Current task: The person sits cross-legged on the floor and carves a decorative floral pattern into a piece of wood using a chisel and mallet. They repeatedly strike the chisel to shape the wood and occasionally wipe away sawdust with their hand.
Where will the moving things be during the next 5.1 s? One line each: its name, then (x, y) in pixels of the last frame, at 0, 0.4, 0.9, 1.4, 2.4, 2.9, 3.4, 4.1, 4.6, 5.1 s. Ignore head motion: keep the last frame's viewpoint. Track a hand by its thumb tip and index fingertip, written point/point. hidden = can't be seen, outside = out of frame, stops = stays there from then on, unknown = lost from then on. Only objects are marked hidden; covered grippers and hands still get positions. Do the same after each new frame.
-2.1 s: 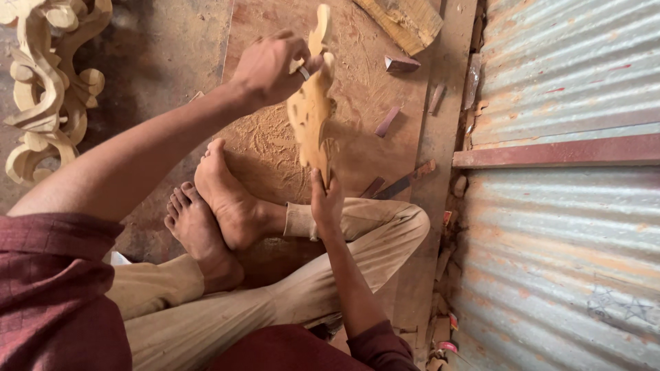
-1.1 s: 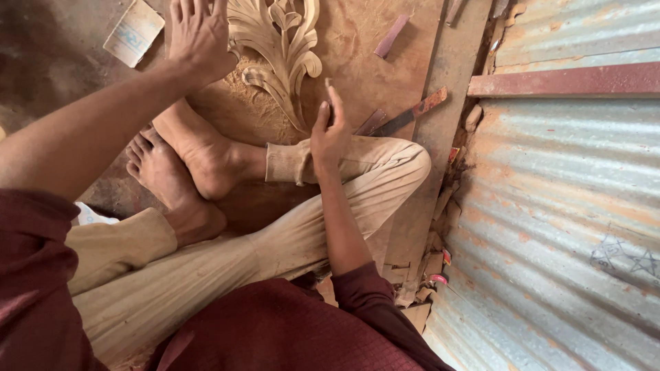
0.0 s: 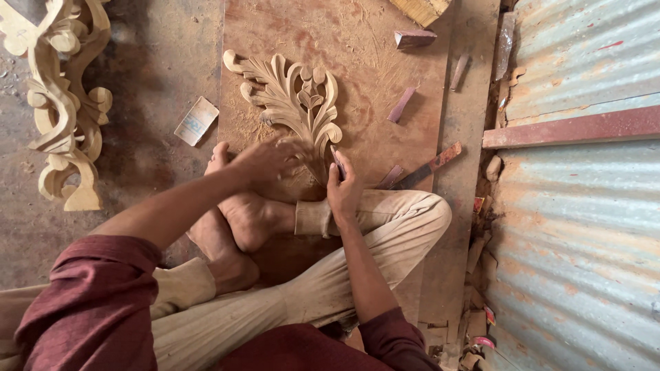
carved wooden floral leaf ornament: (292, 103) (291, 102) (291, 118) (292, 112) (293, 100) (294, 102) (285, 103) (293, 97) (288, 82) (290, 78)
small folded sandpaper piece: (337, 163) (333, 162) (332, 170) (314, 177) (287, 149) (291, 151) hidden hidden hidden hidden
left hand: (296, 181)/(307, 154) (298, 194)/(310, 165) (259, 151)/(267, 138) unknown
right hand: (334, 164)/(338, 153) (331, 163)/(333, 151) (333, 173)/(336, 160) (315, 188)/(303, 160) (304, 172)/(290, 150) (307, 172)/(295, 150) (393, 230)/(401, 214) (419, 252)/(430, 239) (423, 260)/(432, 249) (434, 257)/(446, 242)

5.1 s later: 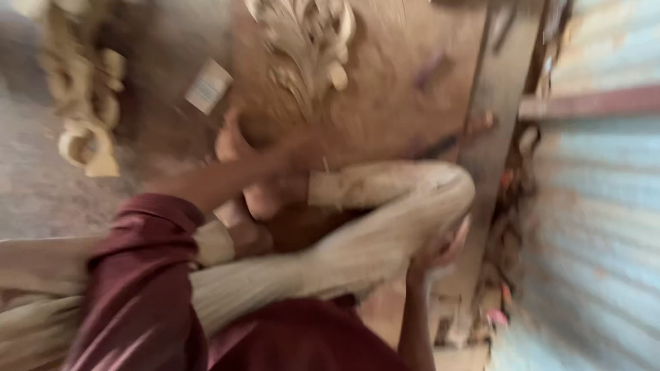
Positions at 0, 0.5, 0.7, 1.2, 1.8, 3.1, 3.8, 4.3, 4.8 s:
carved wooden floral leaf ornament: (306, 36) (310, 51) (308, 44) (303, 33) (301, 34) hidden hidden hidden hidden
small folded sandpaper piece: hidden (348, 77) (335, 97) (328, 94) hidden hidden hidden hidden hidden
left hand: (334, 173)/(347, 145) (322, 170)/(340, 142) (311, 178)/(329, 165) (316, 173)/(333, 161) (319, 170)/(328, 148) unknown
right hand: (452, 232)/(466, 218) (348, 95)/(350, 77) (336, 103)/(337, 79) (332, 99)/(328, 87) (323, 95)/(322, 87) (465, 216)/(469, 205) (463, 216)/(469, 205) (416, 247)/(429, 237) (358, 274)/(376, 265)

